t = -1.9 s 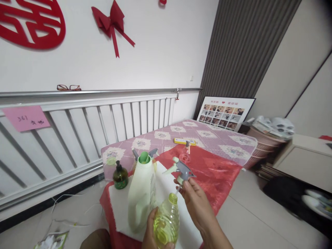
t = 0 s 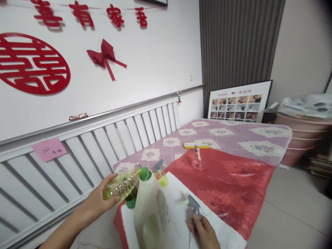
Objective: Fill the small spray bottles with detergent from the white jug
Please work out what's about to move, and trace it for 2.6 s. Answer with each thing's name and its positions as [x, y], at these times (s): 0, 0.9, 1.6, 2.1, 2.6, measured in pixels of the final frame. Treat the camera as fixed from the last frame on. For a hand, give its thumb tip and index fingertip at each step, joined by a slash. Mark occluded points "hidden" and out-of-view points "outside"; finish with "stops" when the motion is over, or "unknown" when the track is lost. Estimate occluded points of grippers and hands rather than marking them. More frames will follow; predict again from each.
yellow-green ribbed spray bottle: [121, 185] [123, 182] [122, 180] stops
left hand: [118, 194]/[117, 174] [119, 189]/[118, 170] [118, 187]/[117, 169] [119, 185]/[118, 167] [119, 184]/[117, 167]

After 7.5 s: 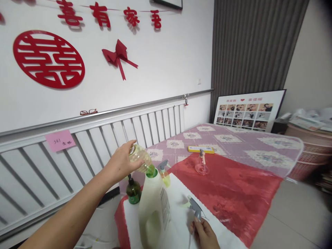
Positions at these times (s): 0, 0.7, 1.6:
yellow-green ribbed spray bottle: [140, 158] [144, 156] [138, 221]
grey spray head with pale green trigger: [195, 207] [194, 207] [203, 193]
left hand: [142, 159]/[136, 140] [148, 158]/[143, 138] [127, 223]/[134, 211]
right hand: [194, 216]/[193, 225] [193, 216]/[193, 225] [205, 202]/[202, 203]

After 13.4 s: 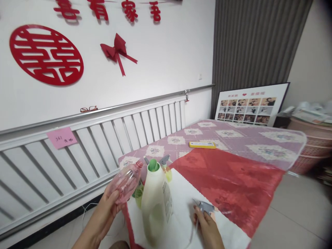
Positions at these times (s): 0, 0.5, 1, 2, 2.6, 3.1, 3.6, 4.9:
clear pink spray bottle: [125, 183] [128, 172] [131, 170] [130, 168] [131, 167] [131, 166] [131, 165] [133, 161]
left hand: [121, 187]/[120, 176] [123, 173]/[121, 166] [126, 169]/[123, 163] [127, 164]/[123, 160] [127, 162]/[123, 158] [128, 161]/[123, 157] [127, 160]/[123, 156] [130, 156]/[125, 151]

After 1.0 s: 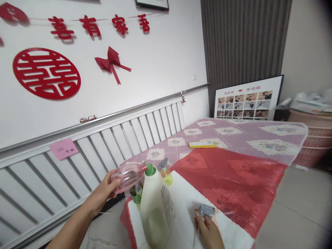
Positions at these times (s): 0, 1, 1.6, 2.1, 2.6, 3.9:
clear pink spray bottle: [128, 176] [127, 174] [127, 173] [127, 172] [128, 171] [129, 167]
left hand: [122, 176]/[121, 170] [123, 170]/[120, 166] [123, 168]/[120, 164] [123, 167]/[120, 164] [123, 166]/[120, 163] [125, 162]/[121, 158]

